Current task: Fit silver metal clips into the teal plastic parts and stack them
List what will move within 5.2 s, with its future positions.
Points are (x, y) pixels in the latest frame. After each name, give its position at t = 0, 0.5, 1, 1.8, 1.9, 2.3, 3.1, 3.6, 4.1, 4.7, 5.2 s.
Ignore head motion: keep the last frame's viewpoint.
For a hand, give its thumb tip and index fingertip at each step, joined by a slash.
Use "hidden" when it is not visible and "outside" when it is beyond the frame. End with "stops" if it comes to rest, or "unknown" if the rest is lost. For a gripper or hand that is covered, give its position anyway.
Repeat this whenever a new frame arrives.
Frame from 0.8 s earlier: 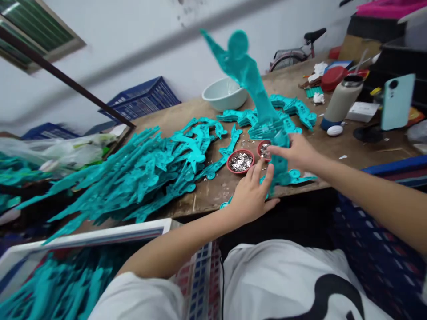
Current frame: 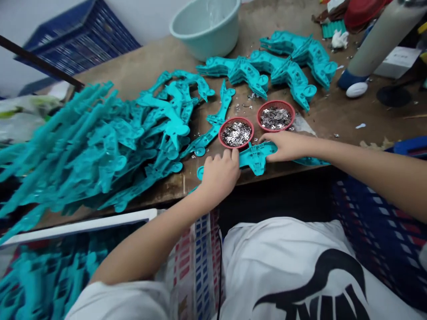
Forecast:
teal plastic part: (254, 157) (263, 157) (256, 156) (253, 160) (254, 159) (254, 159) (256, 156) (253, 157) stops
small silver metal clip: hidden hidden hidden hidden hidden hidden hidden hidden hidden (231, 133) (252, 150)
left hand: (234, 169)/(234, 157) (239, 169)/(237, 164) (235, 169)/(234, 160) (245, 170)/(237, 158) (246, 159)/(238, 148) (238, 150)/(240, 151) (256, 175)/(260, 149) (244, 166)/(248, 152) (242, 150)/(240, 145) (230, 139)/(229, 136) (254, 154)/(244, 152)
right hand: (268, 158)/(258, 146) (275, 143)/(272, 134) (274, 124)/(271, 129) (281, 118)/(275, 124) (281, 119)/(275, 125) (269, 129)/(268, 132) (271, 141)/(270, 145) (276, 145)/(281, 147) (280, 158)/(278, 147) (271, 151)/(267, 150) (253, 152)/(249, 151)

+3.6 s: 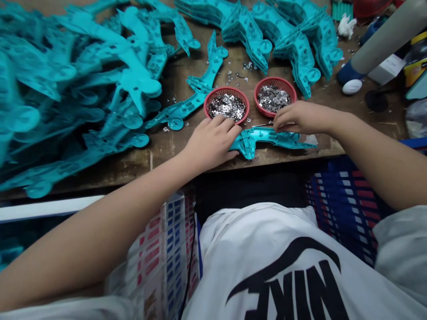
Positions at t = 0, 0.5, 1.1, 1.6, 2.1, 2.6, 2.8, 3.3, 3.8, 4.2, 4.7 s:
teal plastic part: (247, 141) (248, 143) (248, 143) (248, 143) (248, 141) (240, 148) (238, 148) stops
small silver metal clip: hidden hidden (223, 108) (248, 132) (264, 122) (263, 136) (259, 139) (257, 141) stops
left hand: (233, 151)/(238, 135) (232, 132)/(228, 126) (220, 116)/(219, 111) (251, 138)/(239, 133) (247, 165)/(259, 139) (234, 174)/(244, 159) (242, 178)/(253, 152) (240, 176)/(256, 147) (238, 175)/(256, 147) (238, 174)/(257, 147) (236, 169)/(257, 147)
right hand: (272, 132)/(274, 135) (272, 147)/(270, 134) (266, 138)/(260, 136) (251, 135)/(244, 134) (260, 124)/(258, 123) (260, 136)/(258, 138) (257, 140)/(253, 143) (257, 140)/(253, 146) (256, 139)/(253, 145) (256, 140)/(252, 143) (257, 137)/(251, 139)

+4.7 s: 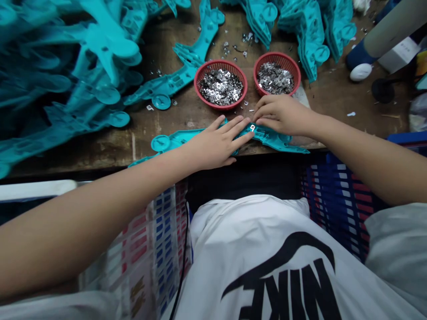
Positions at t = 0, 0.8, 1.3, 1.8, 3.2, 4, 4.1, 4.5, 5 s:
thin metal pick tool: (256, 110) (256, 110) (256, 110) (256, 110) hidden (260, 131) (260, 131) (260, 134) (271, 100)
left hand: (230, 158)/(253, 135) (230, 156)/(248, 134) (231, 153)/(250, 134) (228, 153)/(249, 133) (231, 154)/(244, 133) (235, 146)/(247, 122) (235, 146)/(247, 124) (234, 146)/(248, 123) (234, 147)/(251, 123)

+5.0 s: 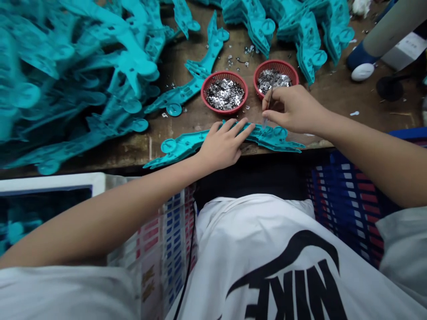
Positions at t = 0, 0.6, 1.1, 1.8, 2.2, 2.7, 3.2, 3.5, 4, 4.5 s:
thin metal pick tool: (269, 102) (261, 106) (258, 106) (264, 105) (263, 104) (272, 80) (258, 116) (261, 116) (266, 117) (266, 117)
left hand: (237, 147)/(252, 125) (237, 147)/(250, 124) (236, 149)/(249, 129) (237, 148)/(251, 128) (237, 149)/(251, 128) (238, 147)/(249, 125) (238, 147)/(252, 126) (238, 146)/(252, 125) (237, 156)/(244, 113) (212, 146)/(211, 137)
right hand: (257, 116)/(255, 112) (249, 122)/(250, 119) (251, 124)/(247, 122) (249, 117)/(245, 115) (249, 116)/(245, 115) (259, 101)/(252, 101) (254, 119)/(245, 115) (254, 121)/(246, 123) (242, 93)/(231, 91) (263, 140)/(260, 123)

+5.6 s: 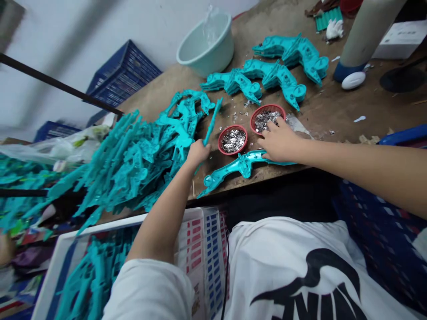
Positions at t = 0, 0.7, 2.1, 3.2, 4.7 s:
teal plastic part: hidden (221, 119) (248, 160) stops
right hand: (261, 154)/(259, 145) (245, 134)/(235, 134) (271, 158)/(265, 145) (276, 115)/(276, 115) (273, 146)/(272, 145)

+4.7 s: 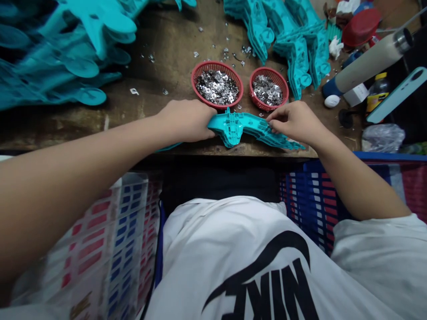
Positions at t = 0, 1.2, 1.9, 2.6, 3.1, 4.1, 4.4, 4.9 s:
left hand: (210, 133)/(208, 125) (213, 132)/(212, 124) (209, 135)/(210, 125) (210, 135)/(210, 125) (204, 144)/(205, 108) (228, 87)/(225, 96) (252, 108)/(244, 116) (218, 145)/(225, 99)
right hand: (266, 126)/(261, 125) (268, 124)/(262, 123) (268, 123)/(262, 122) (265, 123)/(261, 123) (265, 132)/(264, 136) (259, 110)/(247, 106) (252, 116)/(241, 111) (253, 117)/(252, 118)

